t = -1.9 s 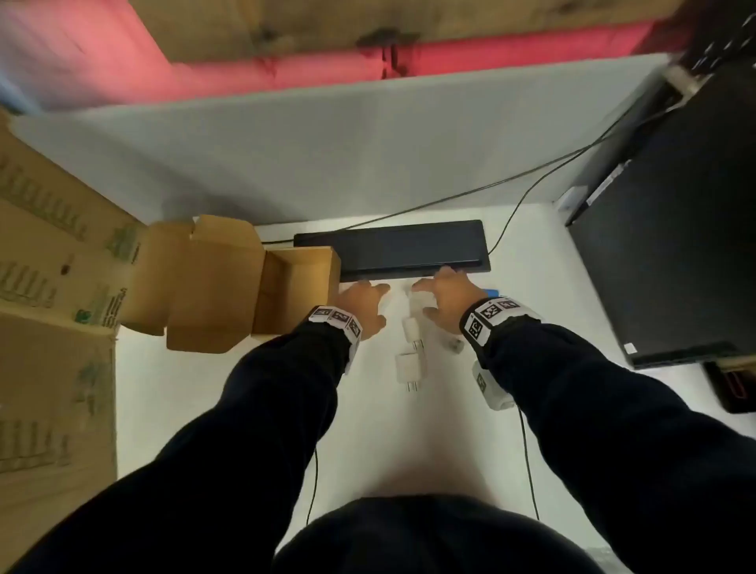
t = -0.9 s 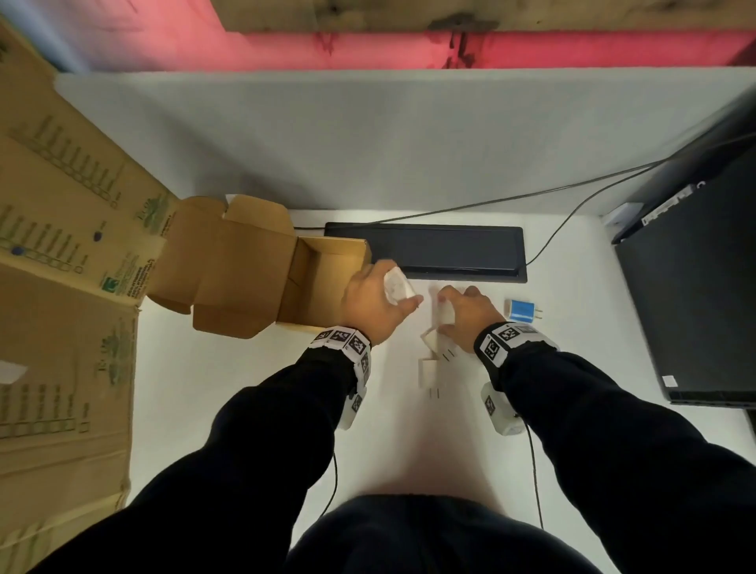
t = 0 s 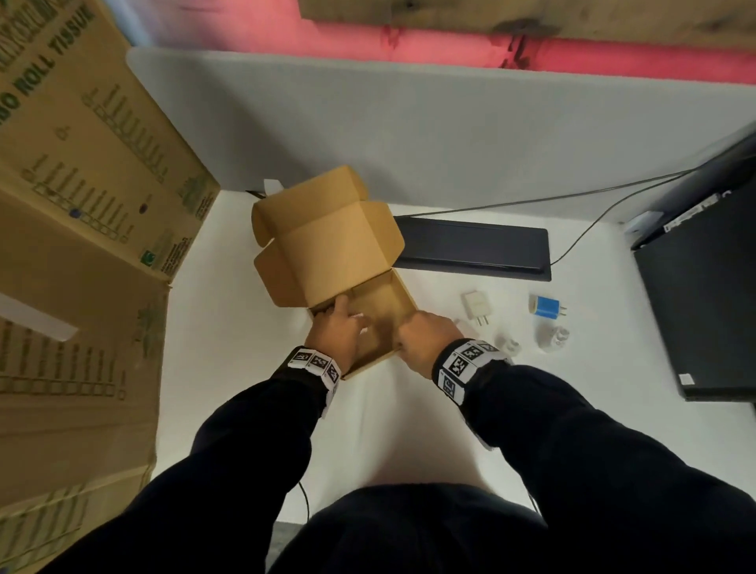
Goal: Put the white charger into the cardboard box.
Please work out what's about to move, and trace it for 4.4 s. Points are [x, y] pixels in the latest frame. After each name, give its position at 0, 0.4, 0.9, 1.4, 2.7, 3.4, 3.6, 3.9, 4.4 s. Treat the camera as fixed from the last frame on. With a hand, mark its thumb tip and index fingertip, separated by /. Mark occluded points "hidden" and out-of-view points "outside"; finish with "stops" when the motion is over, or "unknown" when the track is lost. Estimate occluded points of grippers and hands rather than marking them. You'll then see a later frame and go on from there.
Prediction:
brown cardboard box with hinged lid: [347, 282] [353, 278] [374, 278] [383, 272] [393, 263] [412, 256] [415, 254] stops
white charger: [360, 323] [367, 324] [389, 310] [423, 306] [449, 291] stops
white charger: [463, 365] [463, 365] [463, 365] [463, 365] [463, 365] [471, 347] [469, 344] [421, 311] [385, 283]
left hand: [354, 337]/[367, 324] [351, 331]/[375, 320] [381, 337]/[394, 338] [405, 312]/[406, 314] [349, 310]/[358, 289] [368, 306]/[376, 279] [373, 304]/[370, 259] [372, 295]/[361, 279] [383, 292]/[381, 268]
right hand: [402, 343]/[401, 346] [401, 345]/[398, 334] [437, 314]/[435, 309] [441, 306]/[438, 306] [489, 365]/[502, 342] [457, 361]/[468, 332] [453, 359]/[466, 330] [407, 326]/[421, 309] [391, 305]/[391, 298]

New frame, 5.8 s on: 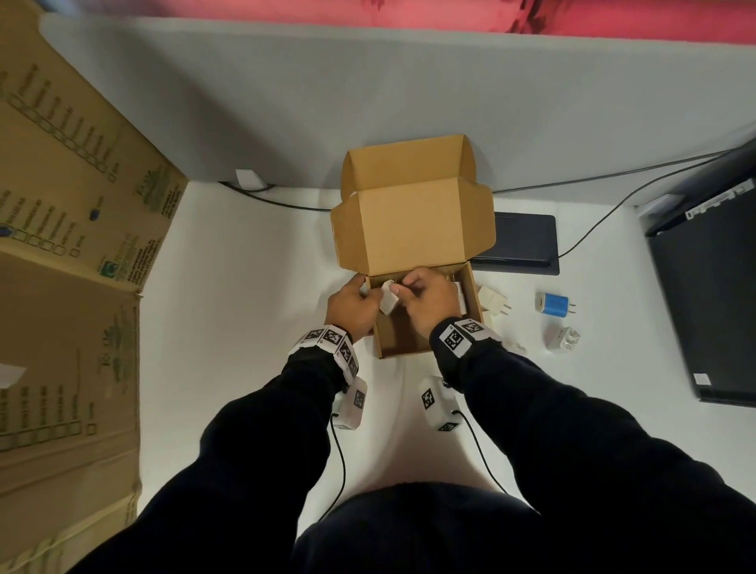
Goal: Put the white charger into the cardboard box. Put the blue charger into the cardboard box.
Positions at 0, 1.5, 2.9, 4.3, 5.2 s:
white charger: [493, 301] [496, 308] [387, 332] [390, 333] hidden
left hand: [380, 287]/[383, 282] [384, 306]/[374, 284] [386, 328]/[375, 303] [384, 317]/[375, 300] [446, 332]/[451, 316]
right hand: [389, 285]/[400, 287] [500, 321]/[476, 298] [399, 343]/[399, 336] [444, 314]/[436, 306] [481, 340]/[486, 328]

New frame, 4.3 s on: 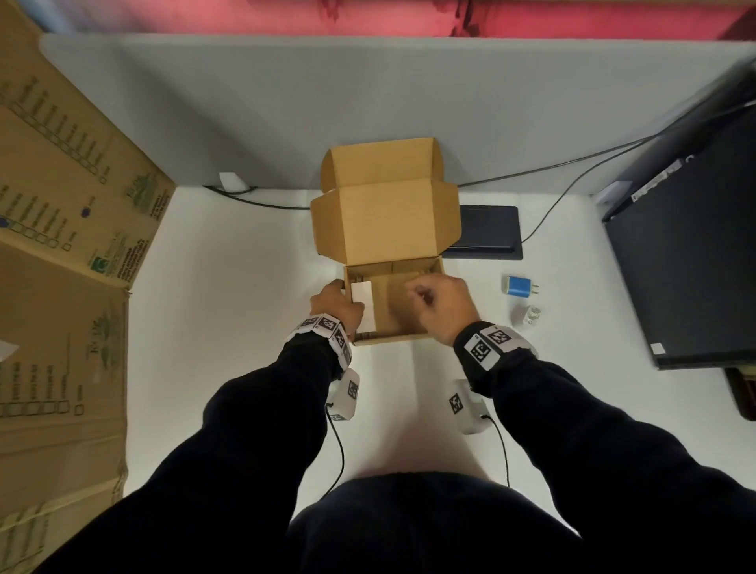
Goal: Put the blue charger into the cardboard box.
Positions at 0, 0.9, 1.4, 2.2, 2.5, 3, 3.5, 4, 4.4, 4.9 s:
white charger: hidden [459, 312] [445, 289] [432, 303] [432, 306] [429, 310] [435, 313] [435, 315] [428, 312] [447, 269]
left hand: [359, 303]/[351, 288] [416, 313]/[423, 300] [422, 297]/[428, 275] [428, 295]/[431, 292] [429, 297]/[432, 292] [424, 299]/[419, 297] [446, 310]/[423, 299] [432, 315]/[418, 294] [429, 303]/[420, 295] [448, 272]/[443, 263]
right hand: [411, 293]/[405, 287] [451, 321]/[455, 309] [439, 308]/[449, 285] [444, 303]/[451, 296] [445, 301]/[453, 298] [443, 303]/[451, 298] [443, 303]/[451, 299] [442, 303]/[450, 300] [466, 289]/[467, 294] [485, 339]/[475, 324]

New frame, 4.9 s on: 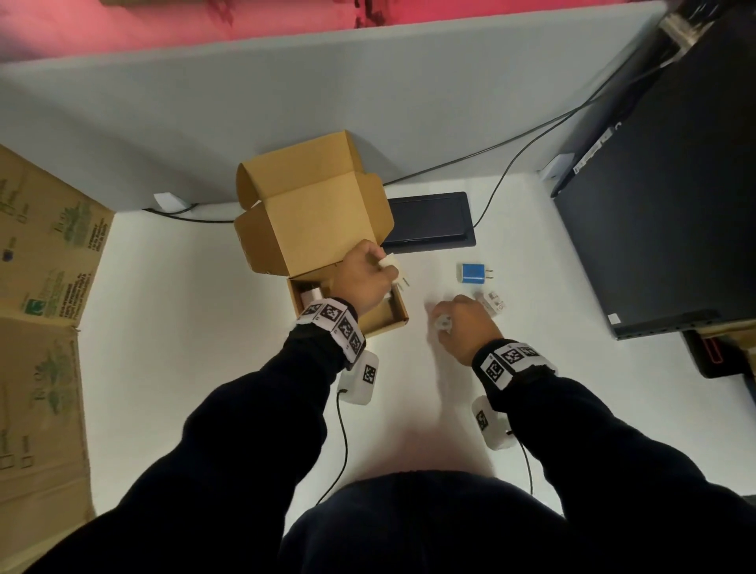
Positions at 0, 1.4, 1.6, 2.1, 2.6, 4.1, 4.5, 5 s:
brown cardboard box with hinged lid: [331, 251] [331, 251] [331, 251] [331, 251] [331, 251] [331, 251] [331, 251] [314, 256]
white charger: [392, 267] [418, 282] [418, 282] [417, 279] [370, 280] hidden hidden hidden
blue charger: [472, 273] [438, 263] [432, 264] [433, 270] [391, 268] [371, 314] hidden hidden
small white charger: [443, 322] [439, 297] [439, 297] [439, 297] hidden hidden hidden hidden
left hand: [394, 270]/[389, 262] [414, 279]/[403, 273] [416, 279]/[406, 270] [413, 280]/[410, 266] [372, 287]/[369, 253] [366, 317]/[370, 321] [387, 315]/[372, 310] [382, 311]/[367, 299]
right hand: [444, 331]/[433, 318] [432, 271]/[442, 260] [429, 276]/[437, 266] [431, 290]/[429, 259] [398, 288]/[387, 260] [378, 314]/[378, 308] [383, 304]/[378, 305] [378, 303]/[376, 301]

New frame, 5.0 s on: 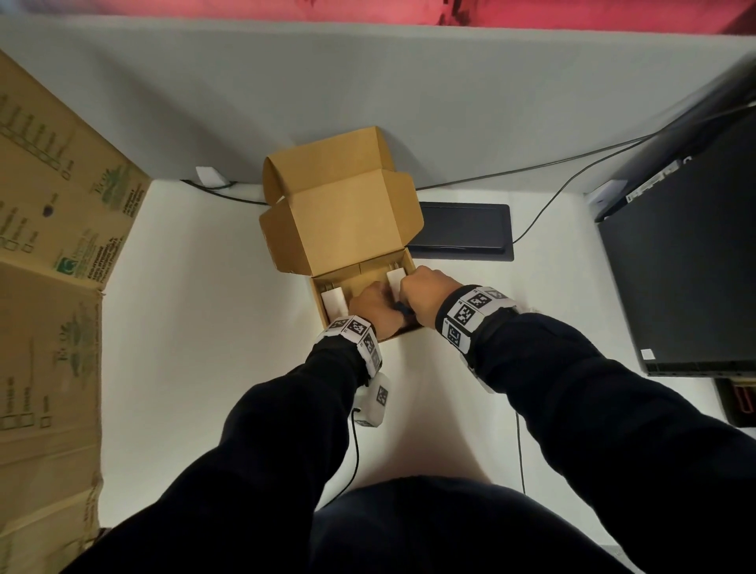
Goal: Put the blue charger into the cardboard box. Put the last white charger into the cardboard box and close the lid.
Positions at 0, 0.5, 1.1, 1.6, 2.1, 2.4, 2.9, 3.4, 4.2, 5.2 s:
white charger: hidden [395, 310] hidden hidden [371, 310] [376, 314] [380, 317] [381, 322] [384, 333] [378, 339]
blue charger: hidden hidden [398, 320] [397, 315] [409, 331] stops
left hand: [414, 315]/[398, 301] [386, 303]/[384, 296] [385, 310]/[395, 310] [390, 317]/[379, 308] [368, 314]/[374, 294] [376, 320]/[378, 298] [371, 326]/[388, 310] [379, 330]/[387, 312] [373, 333]/[391, 315] [334, 305]/[345, 299]
right hand: [412, 307]/[408, 304] [405, 323]/[402, 314] [402, 303]/[401, 303] [408, 298]/[404, 299] [415, 295]/[401, 293] [412, 302]/[404, 301] [413, 308]/[405, 291] [408, 324]/[402, 299] [453, 295]/[451, 278] [391, 311]/[380, 293]

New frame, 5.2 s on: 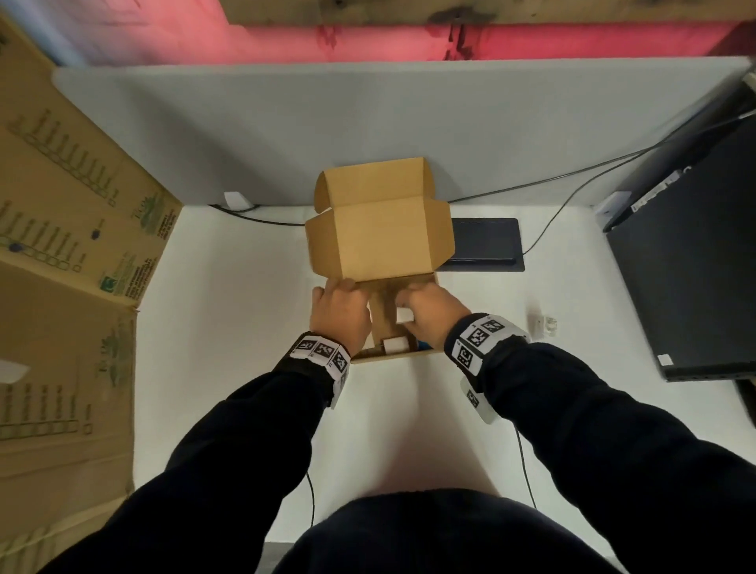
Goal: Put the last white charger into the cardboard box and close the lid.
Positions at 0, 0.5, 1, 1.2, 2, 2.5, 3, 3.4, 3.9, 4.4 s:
brown cardboard box with hinged lid: [384, 267] [385, 269] [385, 268] [384, 268] [393, 273] [395, 272] [400, 289] [406, 338] [405, 351] [407, 350]
small white charger: [405, 314] [378, 329] [381, 327] [380, 328] [382, 333] [384, 332] [384, 332] hidden hidden hidden
white plug adapter: [547, 325] [547, 325] [497, 286] [477, 291] [394, 311] [388, 311] [388, 311] hidden hidden hidden
left hand: [353, 316]/[363, 310] [373, 331]/[368, 322] [381, 332]/[380, 318] [377, 336]/[375, 319] [382, 346]/[369, 319] [358, 290]/[342, 285] [316, 238]/[353, 248] [354, 299]/[364, 309] [371, 365]/[355, 366] [374, 368]/[367, 397]
right hand: [408, 321]/[396, 304] [390, 335]/[386, 328] [488, 284]/[494, 275] [534, 329]/[551, 313] [401, 309]/[404, 300] [427, 262]/[432, 260] [483, 229]/[458, 240] [456, 306]/[450, 308] [468, 397]/[474, 373] [457, 374]/[458, 373]

